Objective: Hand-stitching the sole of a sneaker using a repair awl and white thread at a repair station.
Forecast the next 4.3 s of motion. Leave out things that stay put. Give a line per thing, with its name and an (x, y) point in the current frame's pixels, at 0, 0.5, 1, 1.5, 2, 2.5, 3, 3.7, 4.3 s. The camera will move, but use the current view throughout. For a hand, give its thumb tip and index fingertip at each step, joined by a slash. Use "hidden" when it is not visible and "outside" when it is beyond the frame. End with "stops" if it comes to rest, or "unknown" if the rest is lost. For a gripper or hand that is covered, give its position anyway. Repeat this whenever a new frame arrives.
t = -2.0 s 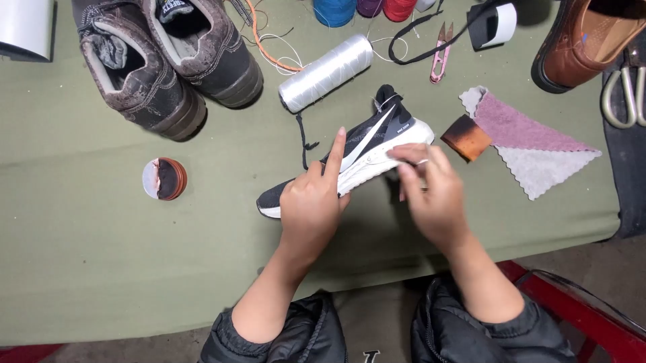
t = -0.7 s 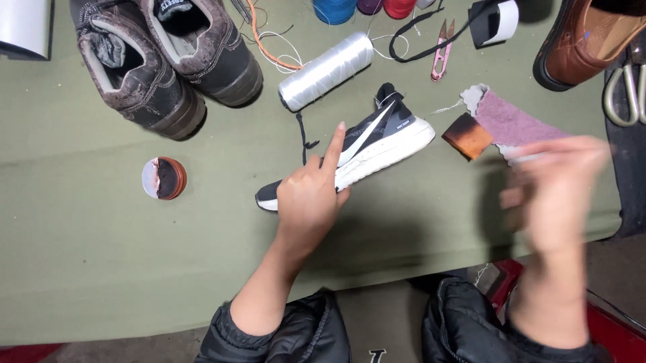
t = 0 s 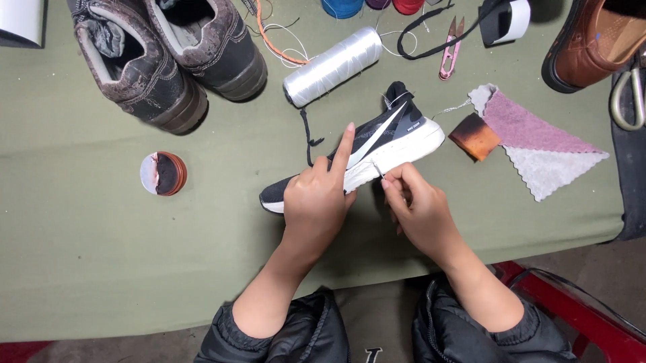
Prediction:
black sneaker with white sole: (367, 149) (369, 149) (367, 151) (377, 141) (389, 136) stops
wooden-handled awl: (385, 180) (444, 209) (515, 201) (392, 181) (395, 179) (397, 178) (400, 176) (461, 190) (489, 210)
length of white thread: (454, 108) (416, 171) (456, 145) (400, 166) (449, 137) (503, 107) (500, 109) (379, 162) (423, 178)
left hand: (348, 183)/(351, 131) (347, 185)/(352, 131) (349, 187)/(349, 131) (354, 195)/(332, 151) (366, 179)/(345, 146) (368, 182)/(346, 154) (371, 185)/(352, 159) stops
right hand: (387, 184)/(385, 191) (435, 208)/(417, 206) (557, 140)/(565, 146) (389, 185)/(390, 189) (433, 150)/(407, 178) (436, 180)/(432, 180) (405, 184)/(399, 188) (417, 186)/(415, 173) (469, 214)/(462, 208)

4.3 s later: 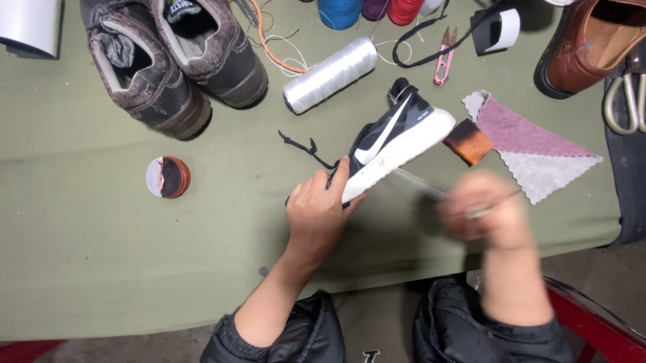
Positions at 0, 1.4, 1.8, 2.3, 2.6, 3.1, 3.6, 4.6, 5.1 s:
wooden-handled awl: (479, 212) hidden (396, 191) (391, 181) (455, 226) (479, 214) (406, 186) (471, 188) (506, 189)
length of white thread: (416, 182) (425, 168) (436, 156) (437, 159) (436, 176) (430, 173) (457, 166) (377, 174) (504, 125)
right hand: (460, 215)/(454, 210) (444, 152)/(446, 151) (405, 195)/(408, 194) (397, 187)/(399, 190) (458, 200)/(451, 202) (517, 164)/(510, 158) (377, 184)/(386, 166) (384, 200)/(375, 200) (561, 121)/(565, 109)

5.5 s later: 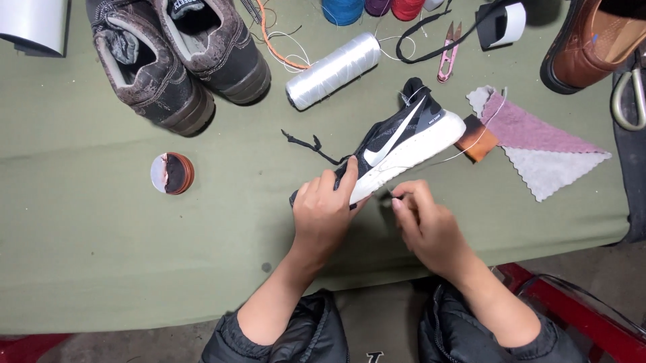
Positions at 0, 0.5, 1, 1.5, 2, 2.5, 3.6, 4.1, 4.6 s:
black sneaker with white sole: (394, 143) (395, 143) (394, 145) (395, 142) (396, 146) (395, 144) (395, 146) (379, 176) (362, 194)
wooden-handled awl: (394, 197) (389, 184) (627, 193) (419, 180) (405, 208) (454, 209) (573, 214) (543, 232) (448, 219)
length of white thread: (466, 147) (469, 146) (505, 164) (473, 160) (444, 169) (415, 177) (475, 169) (475, 180) (419, 214)
left hand: (372, 186)/(354, 162) (374, 185)/(355, 162) (368, 182)/(350, 163) (372, 186)/(357, 167) (366, 189)/(355, 170) (372, 185)/(354, 164) (374, 188)/(352, 165) (339, 198)/(358, 192) (373, 228)/(371, 196)
right hand: (398, 203)/(396, 197) (398, 192)/(395, 194) (519, 173)/(515, 177) (394, 179)/(391, 169) (375, 205)/(373, 209) (450, 148)/(433, 152) (642, 180)/(639, 180) (554, 174)/(553, 173) (421, 216)/(420, 205)

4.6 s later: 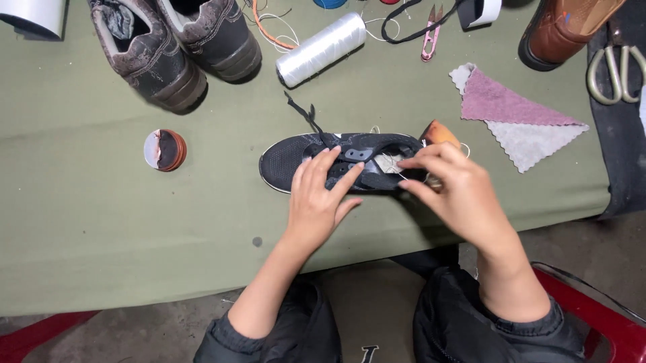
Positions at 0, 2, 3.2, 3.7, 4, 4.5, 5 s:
wooden-handled awl: (433, 182) hidden hidden hidden hidden (409, 123) (450, 136)
large white thread spool: (321, 50) outside outside outside outside (323, 15) (330, 80)
length of white thread: (406, 177) (380, 20) stops
left hand: (363, 197)/(360, 164) outside outside outside outside (321, 22)/(320, 16) (333, 117)/(313, 74)
right hand: (407, 180)/(407, 169) outside unknown

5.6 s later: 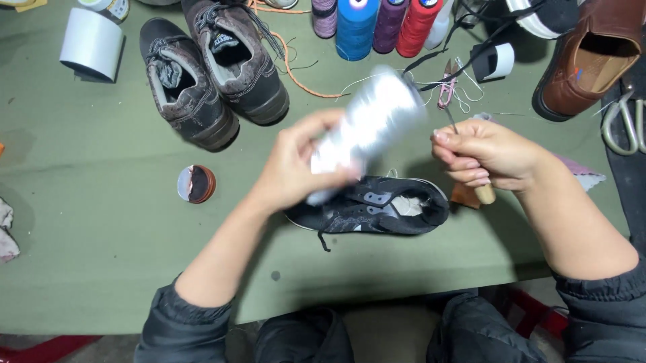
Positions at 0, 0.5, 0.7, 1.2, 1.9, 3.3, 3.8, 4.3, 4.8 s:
black sneaker with white sole: (367, 207) (367, 207) (367, 207) (367, 207) (367, 207) (367, 207) (379, 201) (371, 176) (385, 168)
wooden-handled awl: (478, 184) (479, 186) (479, 193) (481, 199) (472, 193) (514, 194) (486, 227) (477, 231) (450, 196)
large white thread spool: (365, 131) (361, 138) (396, 254) (401, 249) (368, 132) (296, 39) (320, 44) stops
left hand: (358, 185)/(356, 132) (359, 191)/(351, 134) (366, 265)/(390, 221) (369, 258)/(389, 225) (370, 181)/(360, 133) (308, 39)/(277, 44) (361, 203)/(374, 169) (346, 163)/(348, 152) (344, 169)/(355, 176)
right hand: (437, 140)/(451, 162) (435, 148)/(446, 169) (430, 157)/(440, 179) (431, 163)/(454, 183) (425, 164)/(434, 187) (498, 156)/(485, 155) (451, 222)/(439, 207) (443, 209)/(442, 203) (448, 175)/(439, 137)

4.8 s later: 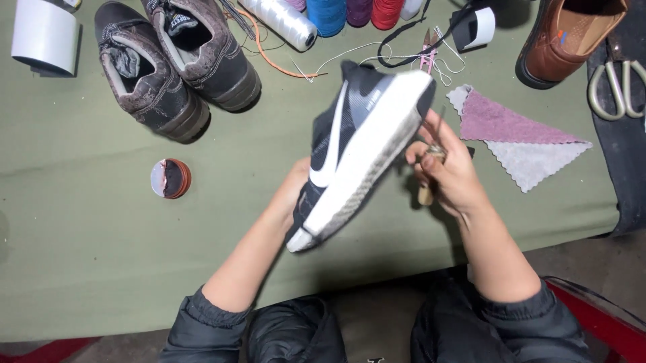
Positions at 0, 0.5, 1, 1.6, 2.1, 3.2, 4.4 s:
black sneaker with white sole: (359, 151) (380, 145) (353, 121) (343, 126) (343, 121) stops
wooden-handled awl: (429, 176) (418, 181) (440, 179) (369, 159) (363, 154) (341, 170) (354, 155)
left hand: (322, 156)/(334, 161) (351, 199)/(319, 134) (327, 169)/(326, 121) (333, 162)/(322, 129) (333, 160)/(321, 129) stops
right hand: (425, 155)/(417, 116) (420, 124)/(417, 125) (424, 155)/(418, 133) (376, 167)/(362, 169) (370, 161)/(357, 165) (354, 172)/(343, 171) (363, 165)/(354, 166)

